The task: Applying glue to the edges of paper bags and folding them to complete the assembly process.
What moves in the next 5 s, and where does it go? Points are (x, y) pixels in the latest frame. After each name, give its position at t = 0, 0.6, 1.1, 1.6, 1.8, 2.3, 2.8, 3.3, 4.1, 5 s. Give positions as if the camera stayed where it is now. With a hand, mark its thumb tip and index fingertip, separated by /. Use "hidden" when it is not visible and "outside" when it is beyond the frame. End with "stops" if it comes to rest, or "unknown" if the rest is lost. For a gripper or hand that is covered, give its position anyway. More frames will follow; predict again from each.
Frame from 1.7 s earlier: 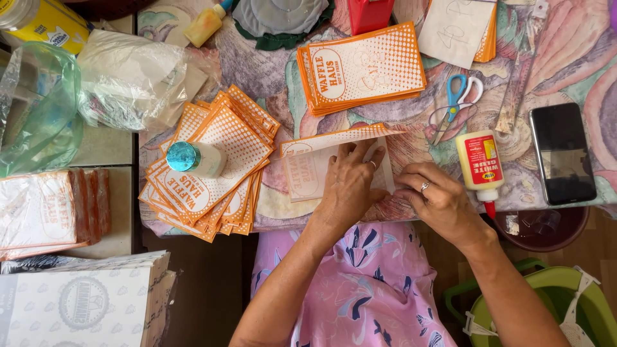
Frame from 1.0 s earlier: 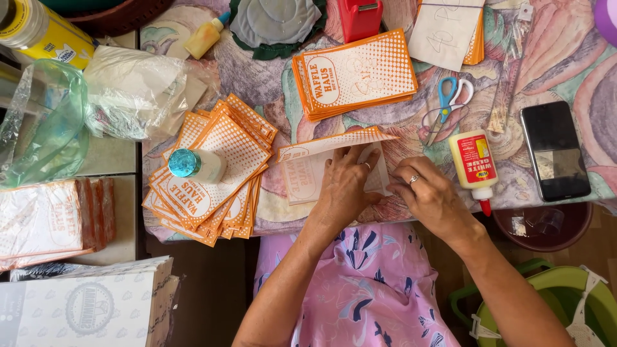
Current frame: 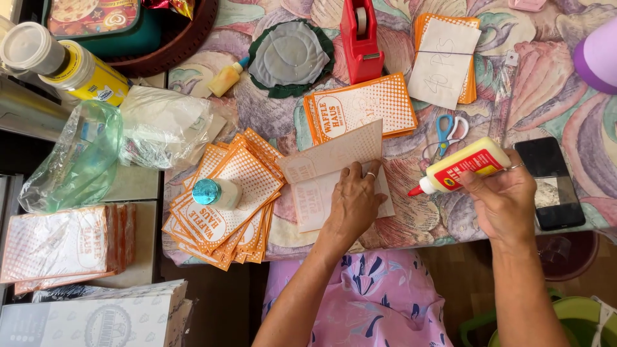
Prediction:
white glue bottle with red nozzle: (465, 167) (428, 166) (425, 161) (453, 196) (450, 198) (419, 205) (348, 216) (464, 187) stops
orange and white Waffle Haus paper bag: (335, 183) (337, 183) (337, 184) (337, 186) (335, 186) (334, 176) (333, 168) (330, 171) (344, 179) (341, 193)
left hand: (384, 197)/(378, 160) (374, 219)/(364, 176) (374, 232)/(365, 176) (379, 221)/(361, 173) (374, 212)/(362, 172) (356, 201)/(363, 178) (348, 158)/(362, 174) (371, 178)/(364, 159) (355, 157)/(312, 118) (320, 223)/(325, 223)
right hand: (465, 176)/(486, 157) (424, 178)/(445, 161) (420, 170)/(438, 155) (452, 206)/(473, 189) (447, 208)/(468, 192) (416, 215)/(435, 200) (342, 228)/(358, 209) (468, 184)/(490, 168) (466, 177)/(472, 154) (388, 216)/(383, 218)

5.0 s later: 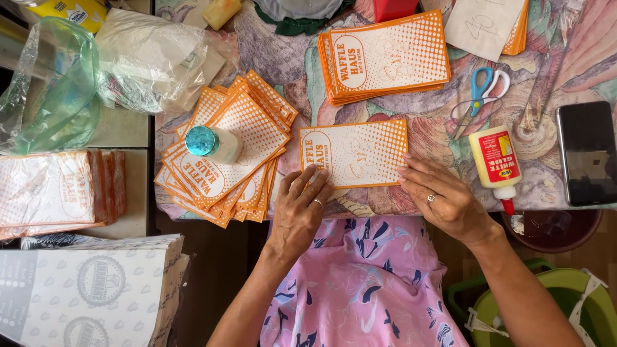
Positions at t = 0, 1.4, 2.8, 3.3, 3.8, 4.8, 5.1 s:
orange and white Waffle Haus paper bag: (354, 154) (353, 155) (348, 156) (351, 158) (335, 198) (229, 147) (229, 147)
orange and white Waffle Haus paper bag: (388, 54) (388, 54) (388, 54) (388, 54) (388, 54) (388, 84) (366, 150)
left hand: (328, 185)/(333, 186) (325, 188)/(330, 188) (391, 149)/(386, 119) (316, 150)/(296, 129) (243, 146)/(174, 142) (237, 155)/(189, 166) (362, 185)/(366, 179)
right hand: (405, 182)/(399, 184) (403, 181)/(397, 183) (417, 182)/(400, 128) (409, 184)/(396, 125) (371, 209)/(339, 202) (399, 108)/(389, 98) (368, 183)/(364, 172)

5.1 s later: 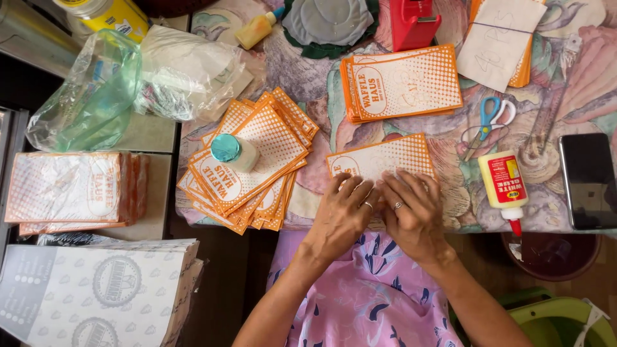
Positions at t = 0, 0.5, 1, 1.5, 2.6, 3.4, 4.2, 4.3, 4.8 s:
white glue bottle with red nozzle: (503, 181) (503, 181) (503, 181) (503, 181) (498, 176) (477, 160) (483, 185) (481, 187) (408, 203)
orange and white Waffle Haus paper bag: (380, 166) (382, 170) (382, 172) (379, 173) (370, 173) (368, 172) (368, 173) (368, 174) (374, 167)
left hand: (375, 199)/(379, 193) (371, 192)/(368, 195) (412, 221)/(399, 196) (396, 190)/(393, 200) (403, 177)/(400, 164) (410, 194)/(393, 158) (411, 194)/(395, 148) (410, 194)/(395, 148) (399, 164)/(400, 166)
right hand: (381, 197)/(378, 186) (442, 188)/(436, 173) (440, 188)/(418, 164) (498, 190)/(532, 162) (483, 190)/(524, 160) (462, 166)/(493, 158) (470, 194)/(494, 184) (468, 196)/(490, 185) (390, 213)/(413, 199)

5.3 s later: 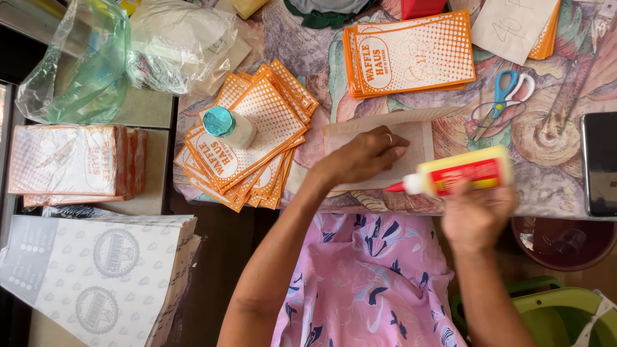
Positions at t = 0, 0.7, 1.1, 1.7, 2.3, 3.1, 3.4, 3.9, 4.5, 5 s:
white glue bottle with red nozzle: (461, 173) (509, 164) stops
small bottle with teal foil cap: (228, 126) (228, 126) (228, 126) (228, 126) (228, 126) (228, 126) (221, 128) (215, 131) (230, 127) (230, 127)
orange and white Waffle Haus paper bag: (379, 147) (384, 157) (381, 155) (380, 156) (378, 159) (373, 159) (361, 177) (251, 117) (251, 131) (251, 131)
orange and white Waffle Haus paper bag: (414, 53) (414, 53) (414, 53) (414, 53) (414, 53) (414, 53) (414, 53) (414, 53) (413, 55) (376, 131)
left hand: (402, 150)/(410, 145) (342, 194)/(351, 188) (346, 190)/(351, 189) (342, 191)/(349, 187) (421, 155)/(421, 130) (319, 149)/(307, 128) (241, 128)/(192, 104) (238, 128)/(169, 110) (336, 148)/(337, 138) (370, 173)/(377, 163)
right hand: (458, 181)/(484, 162) (448, 181)/(448, 179) (429, 182)/(425, 185) (428, 182)/(423, 163) (435, 178)/(426, 128) (363, 224)/(366, 164) (406, 181)/(380, 175) (263, 157)/(251, 124) (402, 112)/(404, 97) (384, 167)/(382, 161)

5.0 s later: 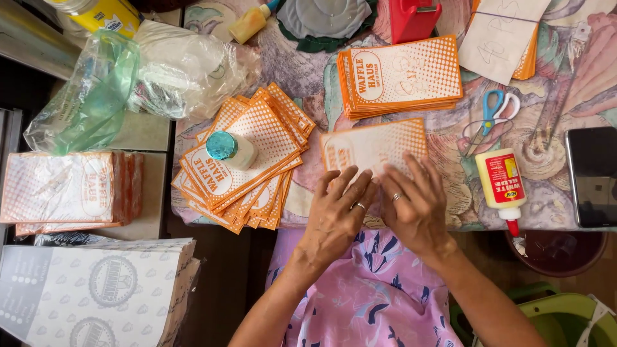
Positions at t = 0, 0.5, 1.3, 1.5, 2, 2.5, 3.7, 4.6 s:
white glue bottle with red nozzle: (500, 179) (500, 179) (500, 179) (500, 179) (498, 179) (487, 162) (481, 187) (407, 198)
orange and white Waffle Haus paper bag: (374, 151) (375, 166) (372, 172) (370, 172) (368, 172) (367, 169) (367, 171) (371, 155)
left hand: (369, 192)/(377, 183) (362, 194)/(362, 196) (431, 245)/(428, 245) (410, 195)/(414, 181) (399, 182)/(393, 157) (402, 178)/(398, 145) (398, 181)/(397, 144) (397, 146)/(389, 174)
right hand: (382, 185)/(380, 179) (456, 183)/(444, 180) (442, 177)/(400, 158) (441, 179)/(406, 157) (487, 190)/(521, 170) (478, 171)/(511, 155) (472, 195)/(499, 182) (404, 206)/(429, 190)

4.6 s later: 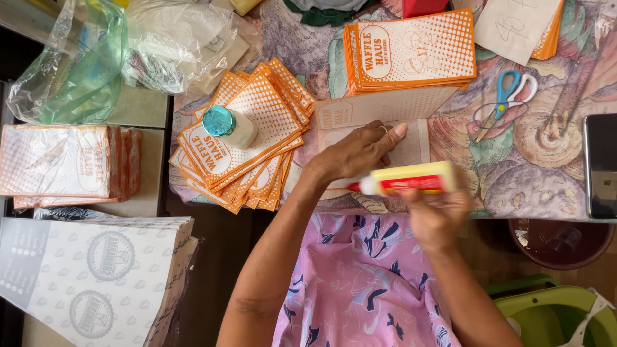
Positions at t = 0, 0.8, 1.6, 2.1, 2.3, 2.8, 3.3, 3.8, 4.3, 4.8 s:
white glue bottle with red nozzle: (410, 180) (504, 165) stops
small bottle with teal foil cap: (228, 126) (228, 126) (228, 126) (228, 126) (228, 126) (228, 126) (225, 127) (162, 140) (222, 125) (222, 125)
orange and white Waffle Haus paper bag: (374, 135) (374, 153) (373, 152) (375, 154) (371, 155) (374, 154) (355, 204) (240, 126) (246, 129) (246, 129)
orange and white Waffle Haus paper bag: (414, 48) (414, 48) (414, 48) (414, 48) (414, 48) (414, 48) (414, 48) (414, 48) (412, 59) (378, 141)
left hand: (401, 125)/(392, 156) (334, 193)/(347, 184) (341, 188)/(344, 185) (345, 186)/(346, 184) (407, 170)/(410, 137) (319, 164)/(321, 126) (252, 122)/(191, 107) (192, 132)/(90, 151) (233, 128)/(166, 128) (360, 182)/(369, 162)
right hand: (406, 191)/(433, 175) (429, 188)/(427, 182) (425, 179)/(420, 177) (427, 183)/(421, 128) (426, 181)/(419, 129) (424, 181)/(418, 123) (368, 215)/(344, 206) (235, 177)/(230, 135) (415, 89)/(406, 75) (373, 184)/(368, 163)

